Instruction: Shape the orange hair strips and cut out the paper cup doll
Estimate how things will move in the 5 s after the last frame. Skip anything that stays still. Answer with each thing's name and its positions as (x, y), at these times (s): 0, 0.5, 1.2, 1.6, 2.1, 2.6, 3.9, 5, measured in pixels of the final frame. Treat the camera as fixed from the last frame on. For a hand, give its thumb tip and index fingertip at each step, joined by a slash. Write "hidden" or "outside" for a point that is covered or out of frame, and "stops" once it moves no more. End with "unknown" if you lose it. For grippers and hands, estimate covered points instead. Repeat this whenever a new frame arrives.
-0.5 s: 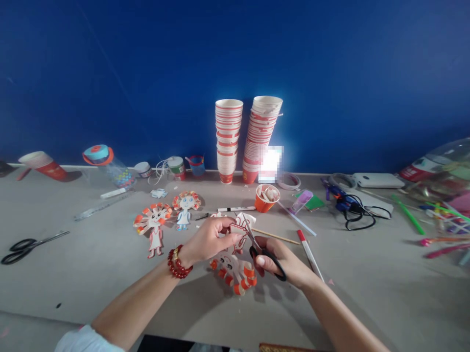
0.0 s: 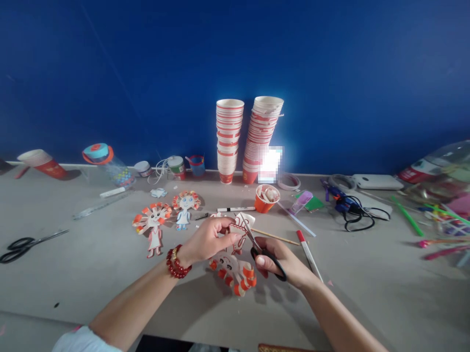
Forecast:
paper cup doll with orange hair: (234, 259) (232, 260) (232, 267) (231, 268) (235, 269) (237, 270) (248, 269) (246, 264)
right hand: (256, 258)/(261, 263) (256, 259)/(264, 259) (255, 263)/(263, 259) (255, 262)/(264, 260) (254, 262)/(259, 260) (254, 259)/(256, 259) (255, 256)/(250, 256) (257, 258)/(250, 258)

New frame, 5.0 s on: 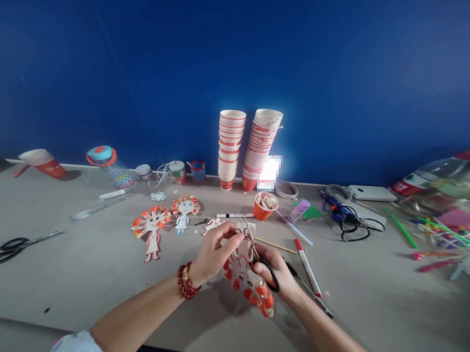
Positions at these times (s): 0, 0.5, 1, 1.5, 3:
paper cup doll with orange hair: (245, 271) (253, 278) (255, 282) (259, 288) (265, 291)
black-handled scissors: (258, 258) (261, 260) (261, 258) (262, 257) (261, 249)
left hand: (242, 235)/(240, 242) (246, 238)/(243, 245) (246, 238)/(241, 247) (247, 240)/(243, 248) (250, 243)/(246, 252)
right hand: (255, 265)/(248, 266) (265, 268)/(244, 262) (263, 269)/(242, 259) (266, 270)/(244, 259) (268, 270)/(244, 255)

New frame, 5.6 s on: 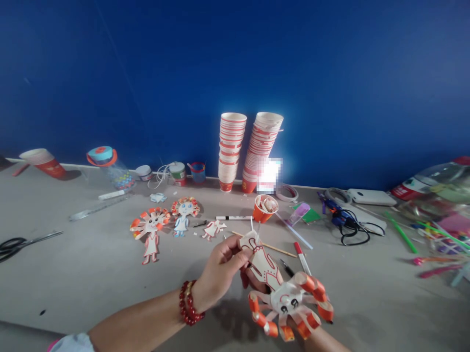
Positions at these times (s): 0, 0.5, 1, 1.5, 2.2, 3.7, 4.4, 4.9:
paper cup doll with orange hair: (278, 286) (279, 286) (248, 285) (242, 279) (244, 279) (229, 273) (215, 269) (211, 264)
left hand: (251, 249)/(248, 258) (251, 248)/(249, 255) (239, 239)/(234, 249) (239, 237)/(233, 247) (241, 238)/(234, 248) (238, 237)/(230, 243) (235, 242)/(229, 245) (235, 244)/(229, 245)

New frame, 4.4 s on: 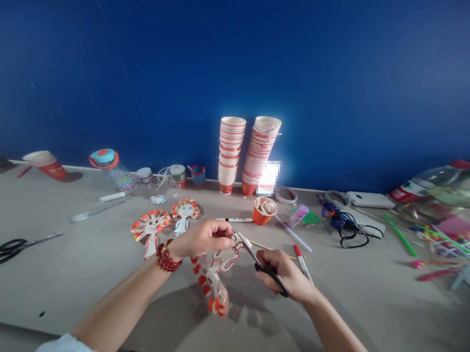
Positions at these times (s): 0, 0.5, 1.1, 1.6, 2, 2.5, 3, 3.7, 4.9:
paper cup doll with orange hair: (214, 270) (211, 265) (207, 260) (221, 235) (223, 232) (214, 223) (216, 223) (218, 219) (221, 218)
black-handled scissors: (261, 267) (262, 268) (260, 267) (259, 261) (258, 261) (254, 264) stops
left hand: (234, 243)/(228, 246) (234, 245)/(228, 246) (234, 245)/(229, 244) (237, 276)/(246, 286) (226, 243)/(238, 247) (232, 233)/(230, 237) (234, 235)/(232, 240) (232, 234)/(232, 234) (228, 235)/(227, 239)
right hand: (254, 276)/(271, 274) (256, 276)/(273, 275) (257, 275)/(273, 273) (251, 266)/(266, 270) (249, 267)/(264, 270) (244, 270)/(258, 274) (243, 267)/(252, 273) (244, 271)/(257, 274) (243, 274)/(257, 276)

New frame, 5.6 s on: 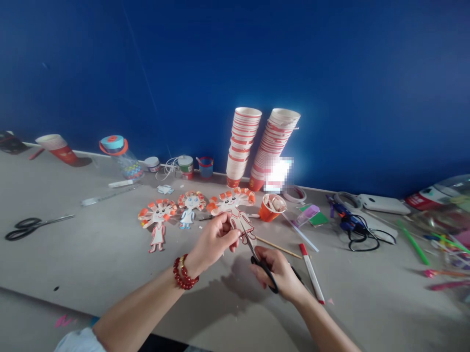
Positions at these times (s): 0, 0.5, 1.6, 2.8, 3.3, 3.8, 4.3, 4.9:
paper cup doll with orange hair: (236, 212) (236, 213) (236, 214) (236, 221) (237, 227) (236, 232) stops
left hand: (241, 231)/(240, 231) (243, 229)/(240, 229) (247, 233)/(241, 233) (251, 238)/(249, 240) (253, 240)/(248, 250) (253, 242)/(246, 257) (254, 241)/(249, 257) (253, 243)/(250, 257)
right hand: (248, 268)/(262, 271) (247, 266)/(262, 271) (246, 265)/(257, 269) (256, 268)/(248, 263) (256, 270)/(250, 267) (261, 276)/(250, 269) stops

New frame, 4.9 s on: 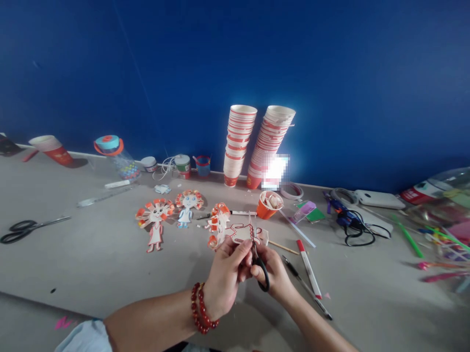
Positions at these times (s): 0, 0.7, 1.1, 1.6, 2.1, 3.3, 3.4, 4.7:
paper cup doll with orange hair: (232, 232) (246, 241) (252, 267) (255, 272) stops
black-handled scissors: (256, 257) (263, 257) (267, 263) (267, 265) (267, 265) (264, 263) stops
left hand: (249, 240)/(247, 254) (244, 237)/(243, 222) (252, 235)/(251, 238) (253, 238)/(251, 241) (253, 238)/(251, 242) (252, 236)/(246, 243) (252, 235)/(245, 243) (253, 236)/(250, 239)
right hand: (256, 273)/(248, 264) (265, 271)/(258, 265) (273, 280)/(253, 266) (274, 281)/(254, 268) (272, 280)/(252, 267) (264, 271)/(251, 265) stops

